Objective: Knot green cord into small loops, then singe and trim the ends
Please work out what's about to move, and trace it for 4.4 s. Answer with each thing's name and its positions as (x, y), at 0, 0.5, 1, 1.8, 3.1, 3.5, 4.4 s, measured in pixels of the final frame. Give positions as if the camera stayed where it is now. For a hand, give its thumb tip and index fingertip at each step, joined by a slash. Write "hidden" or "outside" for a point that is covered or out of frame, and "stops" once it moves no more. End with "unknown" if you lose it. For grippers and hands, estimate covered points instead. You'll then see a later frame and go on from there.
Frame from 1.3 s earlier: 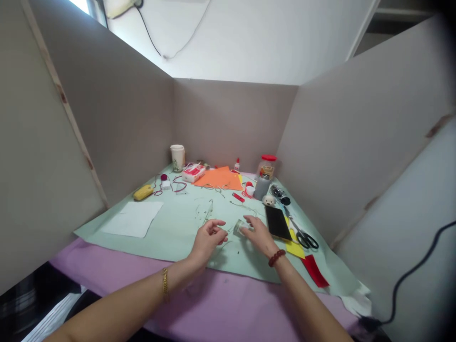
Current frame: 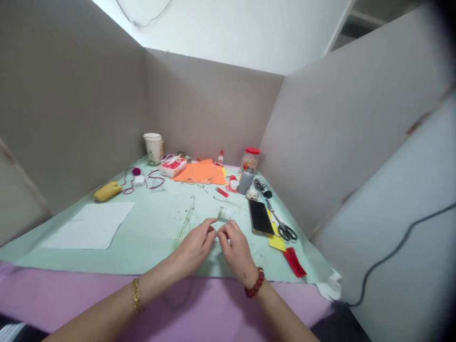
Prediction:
green cord: (182, 233) (185, 229) (179, 230) (182, 230) (190, 213) stops
black-handled scissors: (282, 226) (282, 226) (281, 227) (273, 239) (220, 261) (220, 260) (225, 253)
left hand: (214, 229)/(219, 221) (216, 232)/(212, 239) (211, 229)/(210, 237) (214, 231)/(213, 236) (209, 225)/(206, 230) (209, 225)/(207, 231) (211, 229)/(212, 233)
right hand: (222, 232)/(220, 239) (221, 231)/(217, 236) (284, 225)/(283, 226) (270, 242)/(266, 231) (223, 257)/(209, 258) (225, 256)/(209, 258) (233, 246)/(216, 251)

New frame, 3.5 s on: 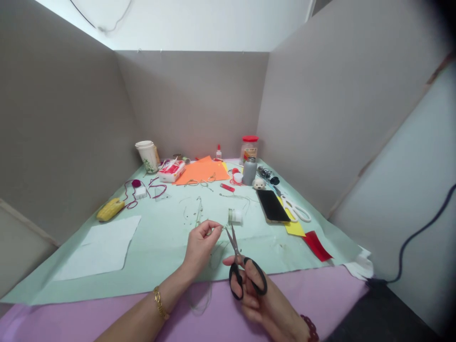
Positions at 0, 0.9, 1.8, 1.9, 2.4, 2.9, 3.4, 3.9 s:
green cord: (198, 219) (199, 221) (199, 222) (198, 222) (199, 221) (198, 265) (180, 245) (180, 234)
black-handled scissors: (240, 261) (245, 253) (246, 257) (246, 256) (256, 251) (300, 212) (295, 215) (299, 217)
left hand: (221, 226)/(221, 232) (225, 230)/(227, 234) (226, 231)/(228, 237) (227, 232)/(228, 237) (224, 229)/(224, 235) (204, 213)/(204, 219) (170, 211)/(173, 218) (165, 223)/(170, 230)
right hand: (245, 257)/(229, 262) (252, 245)/(235, 253) (254, 247)/(236, 260) (253, 246)/(234, 258) (254, 245)/(247, 254) (294, 215)/(303, 214) (299, 211)/(301, 219) (234, 215)/(232, 203)

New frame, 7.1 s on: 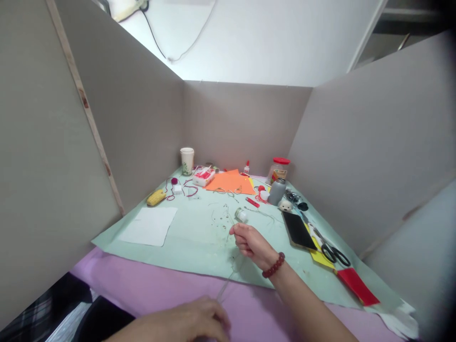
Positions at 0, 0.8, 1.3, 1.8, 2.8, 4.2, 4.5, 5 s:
green cord: (232, 266) (234, 251) (232, 253) (231, 257) (258, 253) (217, 283) (215, 262) (226, 220)
spool of green cord: (242, 216) (242, 216) (242, 216) (242, 216) (242, 216) (242, 216) (249, 211) (255, 179)
left hand: outside/(236, 340) (228, 204)/(227, 206) (229, 206)/(227, 208) (230, 212)/(229, 217) (230, 223)/(231, 224) (225, 228)/(227, 232) (230, 234)/(226, 238) (229, 227)/(223, 236)
right hand: (233, 229)/(234, 234) (233, 215)/(232, 218) (231, 214)/(231, 219) (232, 221)/(233, 221) (300, 294)/(299, 306) unknown

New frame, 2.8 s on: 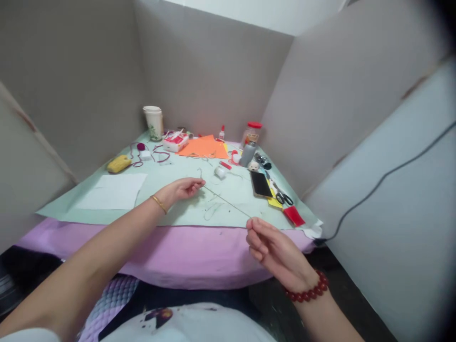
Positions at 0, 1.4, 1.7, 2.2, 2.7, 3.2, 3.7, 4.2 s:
green cord: (225, 201) (194, 229) (190, 220) (201, 194) (201, 195) (202, 195) (203, 193) (201, 192)
spool of green cord: (220, 172) (220, 172) (221, 171) (228, 142) (223, 147) (219, 151) stops
spool of white cord: (236, 158) (236, 158) (236, 158) (234, 155) (233, 153) (231, 150) (246, 128) (281, 114)
red cord: (232, 161) (232, 161) (232, 161) hidden hidden hidden (236, 138) (243, 161)
left hand: (203, 182)/(204, 183) (198, 187)/(200, 191) (202, 191)/(199, 195) (201, 185)/(197, 194) unknown

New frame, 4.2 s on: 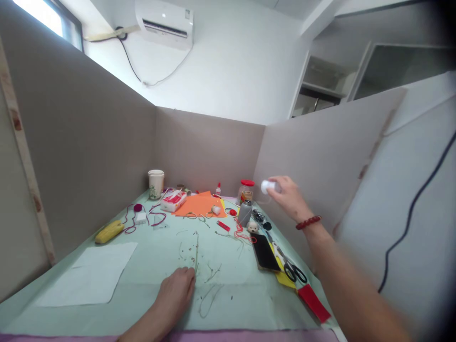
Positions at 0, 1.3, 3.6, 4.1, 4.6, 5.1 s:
green cord: (196, 261) (179, 304) stops
spool of white cord: (269, 187) (264, 224) (180, 232) (189, 231) (209, 238) (214, 243)
left hand: (191, 278)/(192, 287) (140, 210)/(138, 214) (180, 239)/(182, 232) (186, 243)/(185, 221) (196, 232)/(205, 231) (206, 244)/(208, 251)
right hand: (271, 189)/(268, 183) (266, 220)/(263, 217) unknown

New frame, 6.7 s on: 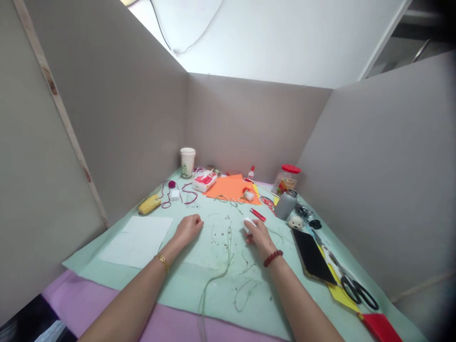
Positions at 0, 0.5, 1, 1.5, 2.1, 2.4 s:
spool of white cord: (249, 226) (258, 272) (267, 340) outside outside outside
left hand: (201, 223)/(201, 228) (187, 289)/(181, 306) outside outside outside outside
right hand: (245, 221)/(248, 223) (256, 263)/(253, 259) (263, 331)/(255, 314) outside outside outside

